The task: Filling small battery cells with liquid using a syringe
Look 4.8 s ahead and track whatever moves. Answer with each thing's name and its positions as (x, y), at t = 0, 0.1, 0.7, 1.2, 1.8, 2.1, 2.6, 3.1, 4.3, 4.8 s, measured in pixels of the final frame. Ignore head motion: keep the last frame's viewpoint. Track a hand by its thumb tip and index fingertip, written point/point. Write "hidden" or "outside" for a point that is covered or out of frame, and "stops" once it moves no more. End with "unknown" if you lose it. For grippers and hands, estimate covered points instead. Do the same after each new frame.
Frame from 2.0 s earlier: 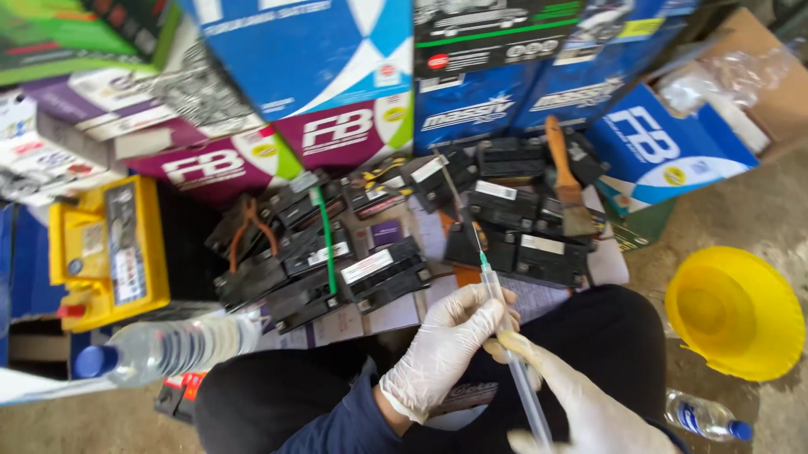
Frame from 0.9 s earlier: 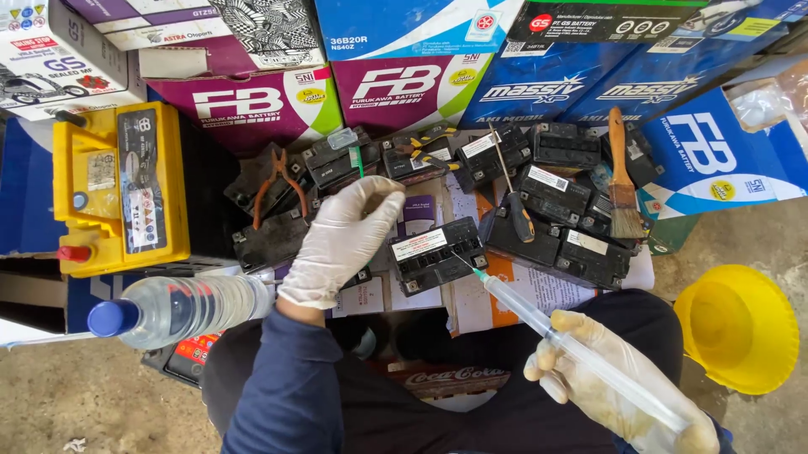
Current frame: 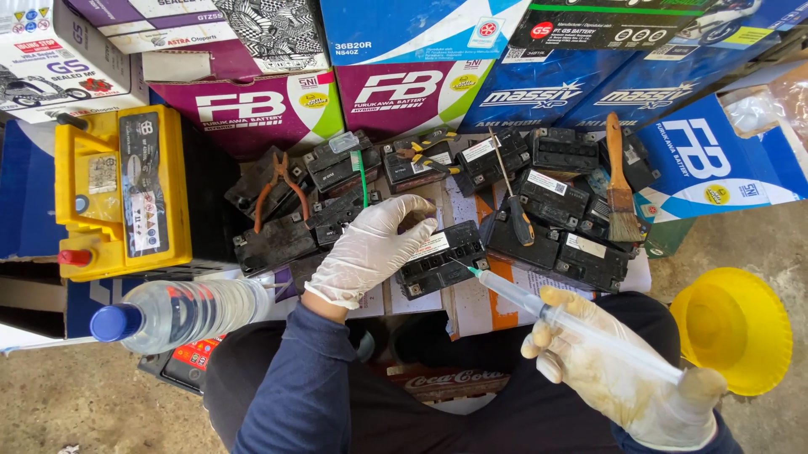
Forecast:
clear plastic syringe with green needle hub: (555, 318) (555, 310) (546, 289) (543, 284) (540, 281) (541, 280) (538, 277) stops
right hand: (716, 378)/(545, 296) (720, 361)/(545, 290) (692, 311)/(533, 264) (638, 297)/(538, 259) (676, 277)/(531, 264) (672, 278)/(534, 262) (653, 254)/(535, 259) (654, 262)/(538, 258) (607, 223)/(545, 229) (577, 228)/(531, 231)

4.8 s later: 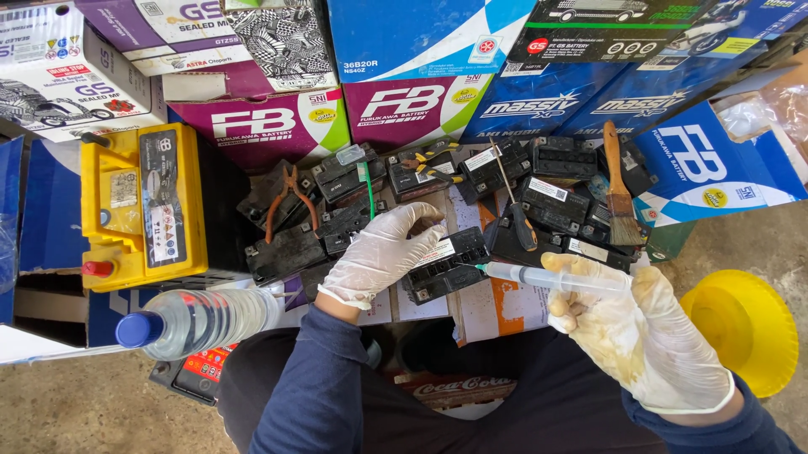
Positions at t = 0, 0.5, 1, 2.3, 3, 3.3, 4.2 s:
right hand: (578, 234)/(533, 237) (558, 242)/(519, 244) (616, 243)/(542, 246) (620, 263)/(547, 263) (610, 262)/(552, 255) (601, 259)/(545, 258) (585, 260)/(541, 257)

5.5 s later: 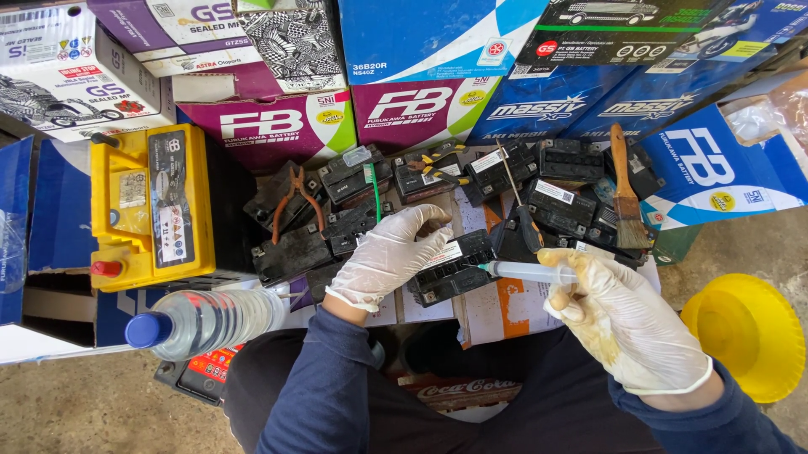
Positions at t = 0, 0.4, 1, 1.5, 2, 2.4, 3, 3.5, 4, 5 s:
clear plastic syringe with green needle hub: (533, 271) (530, 271) (532, 251) (542, 233) (508, 222) (498, 224) (498, 221) (562, 225) (782, 315) (773, 360)
left hand: (446, 233)/(448, 221) (445, 233)/(448, 221) (446, 233)/(448, 222) (446, 233)/(449, 223) (450, 233)/(449, 223) (452, 231)/(450, 221) (454, 228)/(452, 217) (453, 229)/(452, 213) (740, 340)/(745, 317) (756, 372)/(771, 371)
right hand: (586, 262)/(549, 258) (580, 259)/(546, 257) (560, 244)/(540, 231) (589, 191)/(566, 145) (552, 177)/(525, 155) (531, 182)/(504, 168) (525, 177)/(498, 169) (578, 211)/(588, 163) (741, 315)/(754, 301) (746, 377)/(753, 356)

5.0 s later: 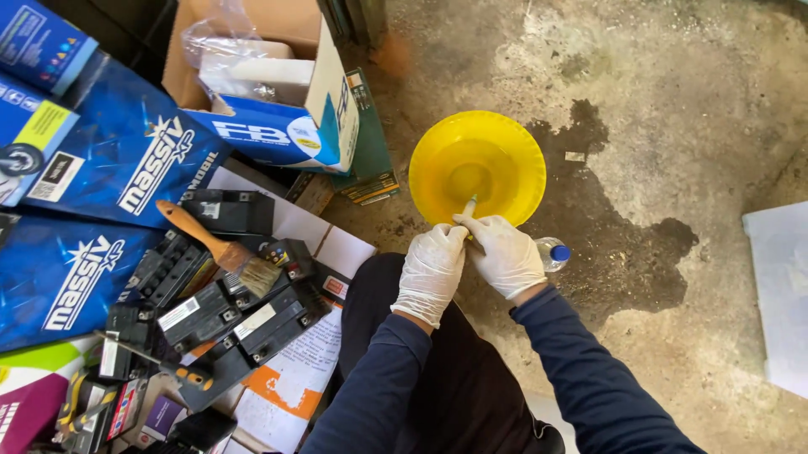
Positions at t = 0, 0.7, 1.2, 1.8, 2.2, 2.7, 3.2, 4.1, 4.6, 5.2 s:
clear plastic syringe with green needle hub: (466, 217) (462, 211) (460, 209) (459, 202) (459, 200) (457, 200) (458, 199) (464, 192) stops
left hand: (460, 246)/(462, 239) (462, 237)/(461, 232) (462, 234)/(462, 228) (459, 233)/(457, 225) (457, 231)/(455, 228) (457, 236)/(452, 231) (458, 242)/(451, 238) (457, 224)/(453, 226) (453, 221)/(452, 213) (451, 221)/(449, 215)
right hand: (469, 246)/(460, 222) (468, 236)/(460, 221) (462, 230)/(470, 227) (462, 221)/(461, 213) (464, 215)/(456, 203) (461, 213)/(454, 198) (462, 212)/(453, 199) (464, 207)/(458, 195) stops

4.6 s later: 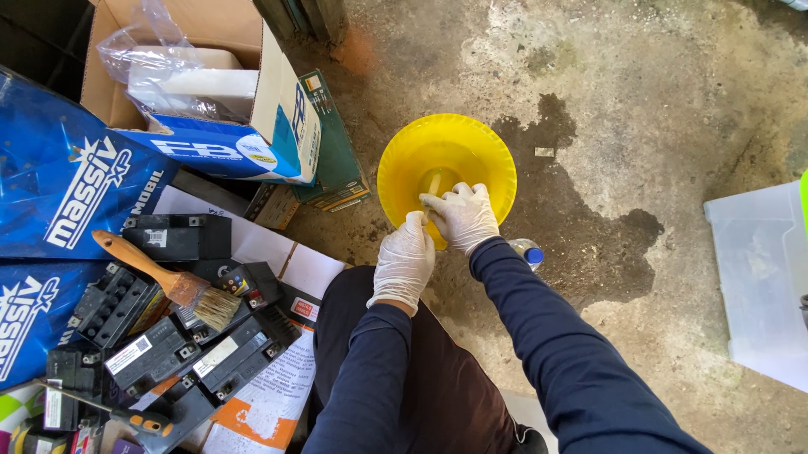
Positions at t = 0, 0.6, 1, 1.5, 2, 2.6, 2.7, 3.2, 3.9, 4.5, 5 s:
clear plastic syringe with green needle hub: (431, 199) (428, 198) (426, 198) (424, 200) (423, 200) (421, 200) (421, 200) (421, 200) (422, 201) (392, 266) outside
left hand: (423, 232)/(421, 224) (420, 232)/(418, 225) (420, 231)/(414, 215) (420, 217)/(418, 221) (420, 230)/(417, 232) (418, 217)/(420, 232) (417, 217)/(420, 232) (416, 217)/(420, 231) (419, 229)/(412, 227) (355, 292)/(353, 271) outside
right hand: (433, 214)/(424, 200) (431, 212)/(423, 199) (427, 214)/(420, 200) (426, 218)/(420, 204) (426, 215)/(419, 203) (424, 215)/(416, 202) (424, 215)/(416, 202) (424, 217)/(417, 203) (423, 217)/(418, 204) (391, 279)/(379, 261) outside

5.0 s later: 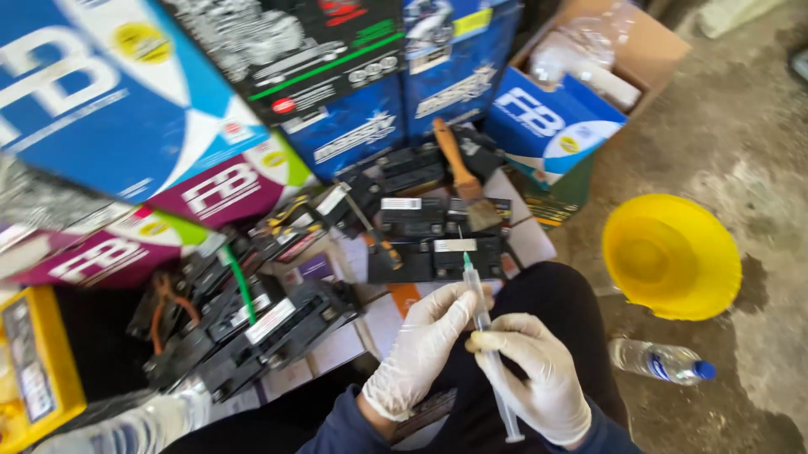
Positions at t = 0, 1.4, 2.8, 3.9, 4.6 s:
clear plastic syringe with green needle hub: (490, 347) (320, 383) (281, 324) (290, 331) (291, 330)
left hand: (471, 294)/(486, 302) (247, 277)/(272, 270) (277, 288)/(294, 285) (263, 269)/(286, 258) (268, 274)/(291, 269)
right hand: (478, 349)/(474, 339) (358, 429)/(331, 357) (294, 305)/(286, 315) (311, 312)/(297, 313) (299, 333)/(296, 317)

